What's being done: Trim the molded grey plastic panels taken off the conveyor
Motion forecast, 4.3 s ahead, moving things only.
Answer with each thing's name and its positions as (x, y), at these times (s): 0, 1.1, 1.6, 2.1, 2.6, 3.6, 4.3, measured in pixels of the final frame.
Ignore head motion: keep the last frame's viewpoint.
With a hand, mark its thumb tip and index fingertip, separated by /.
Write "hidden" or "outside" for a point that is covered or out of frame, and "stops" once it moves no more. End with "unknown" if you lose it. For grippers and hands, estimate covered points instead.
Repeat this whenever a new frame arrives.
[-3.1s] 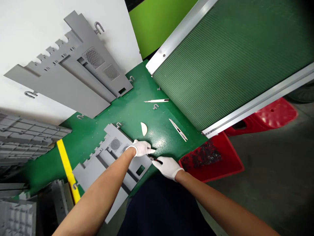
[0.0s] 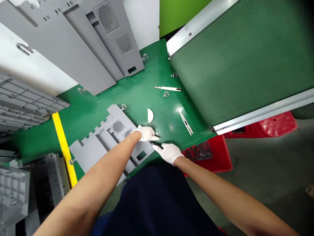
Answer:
grey plastic panel: (112, 147) (112, 145) (112, 145) (114, 156) (113, 158) stops
black and red side cutters: (157, 146) (162, 142) (176, 159) (162, 142) (136, 124) (136, 122) (135, 122)
grey U-shaped plastic sprue: (124, 107) (124, 107) (127, 110) (131, 113) (134, 117) stops
left hand: (161, 139)/(151, 140) (164, 128)/(156, 133) (135, 99)/(126, 100) (141, 112)/(136, 116) (137, 112)/(134, 116) stops
right hand: (154, 145)/(162, 151) (159, 143)/(164, 152) (175, 159)/(173, 164) (160, 142)/(161, 151) (132, 124)/(138, 131) stops

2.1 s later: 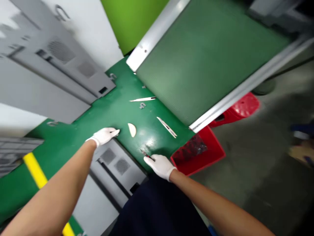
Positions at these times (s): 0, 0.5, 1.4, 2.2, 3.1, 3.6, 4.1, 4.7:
grey plastic panel: (105, 184) (104, 186) (103, 187) (102, 187) (100, 177) (103, 176) (105, 176) (106, 179)
black and red side cutters: (148, 156) (119, 145) (119, 142) (119, 142) (164, 157) (163, 152) (159, 159) (147, 156)
grey U-shaped plastic sprue: (52, 211) (52, 211) (52, 211) (52, 211) (52, 211) (52, 211) (52, 211) (142, 150)
left hand: (121, 131)/(117, 136) (116, 133)/(116, 136) (116, 132)/(116, 136) (115, 131)/(115, 135) (119, 178)/(122, 166) unknown
right hand: (145, 157)/(150, 165) (114, 146)/(124, 151) (115, 145)/(126, 148) (113, 144)/(125, 148) (165, 159)/(164, 170) (164, 153)/(163, 165) (158, 160)/(164, 169) (146, 159)/(154, 161)

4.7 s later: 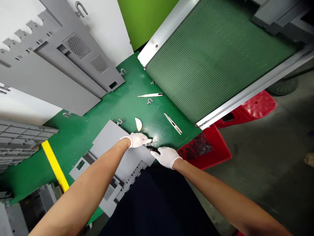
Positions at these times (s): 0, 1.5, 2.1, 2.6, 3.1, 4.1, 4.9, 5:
grey plastic panel: (114, 167) (115, 170) (121, 162) (113, 163) (114, 161) stops
black and red side cutters: (153, 149) (151, 149) (180, 149) (150, 141) (122, 125) (121, 125) stops
left hand: (153, 140)/(144, 146) (152, 139)/(145, 143) (142, 115)/(136, 115) (128, 120)/(122, 126) (124, 119)/(122, 125) stops
right hand: (152, 152)/(159, 155) (151, 153)/(156, 152) (173, 155)/(170, 161) (152, 145)/(154, 154) (124, 131)/(132, 137) (123, 131)/(132, 137) (123, 130)/(131, 136) (122, 128)/(130, 136)

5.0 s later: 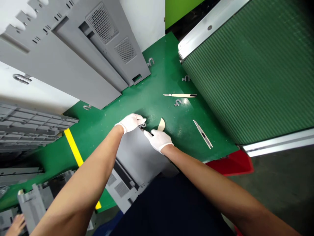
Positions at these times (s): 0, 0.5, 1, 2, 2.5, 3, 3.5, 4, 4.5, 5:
grey plastic panel: (136, 165) (137, 165) (135, 165) (137, 169) (109, 202) outside outside outside outside outside
black and red side cutters: (147, 132) (146, 131) (145, 131) (200, 169) (188, 154) (170, 167) stops
silver utility knife: (203, 134) (203, 134) (203, 134) (203, 134) (203, 134) (156, 153) outside outside outside outside
grey U-shaped plastic sprue: (143, 125) (142, 124) (143, 124) (246, 169) hidden hidden hidden hidden hidden hidden
left hand: (146, 120)/(143, 126) (146, 120)/(143, 125) (146, 121)/(142, 125) (171, 123)/(164, 120) unknown

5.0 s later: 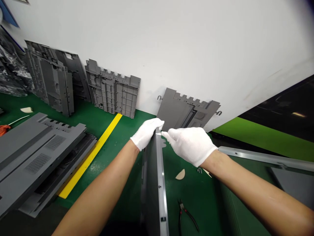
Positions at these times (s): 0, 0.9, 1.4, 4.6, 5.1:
grey plastic panel: (157, 184) (157, 184) (158, 184) (163, 177) (161, 169)
silver utility knife: (163, 134) (164, 135) (164, 136) (221, 215) outside
left hand: (164, 122)/(159, 130) (165, 123)/(159, 130) (166, 123)/(160, 130) outside unknown
right hand: (165, 136)/(176, 140) (165, 137)/(177, 141) (166, 139)/(177, 142) (215, 217)/(216, 224) outside/(227, 222)

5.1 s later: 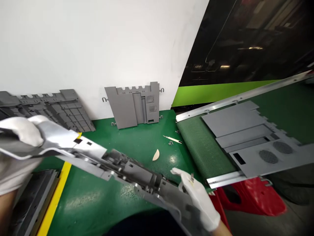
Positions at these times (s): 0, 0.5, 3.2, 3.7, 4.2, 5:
grey plastic panel: (108, 167) (118, 188) hidden (103, 190) (103, 191) (104, 188)
silver utility knife: (192, 179) (145, 169) hidden hidden (106, 158) (94, 133)
right hand: (183, 176)/(174, 175) (128, 159)/(124, 166) unknown

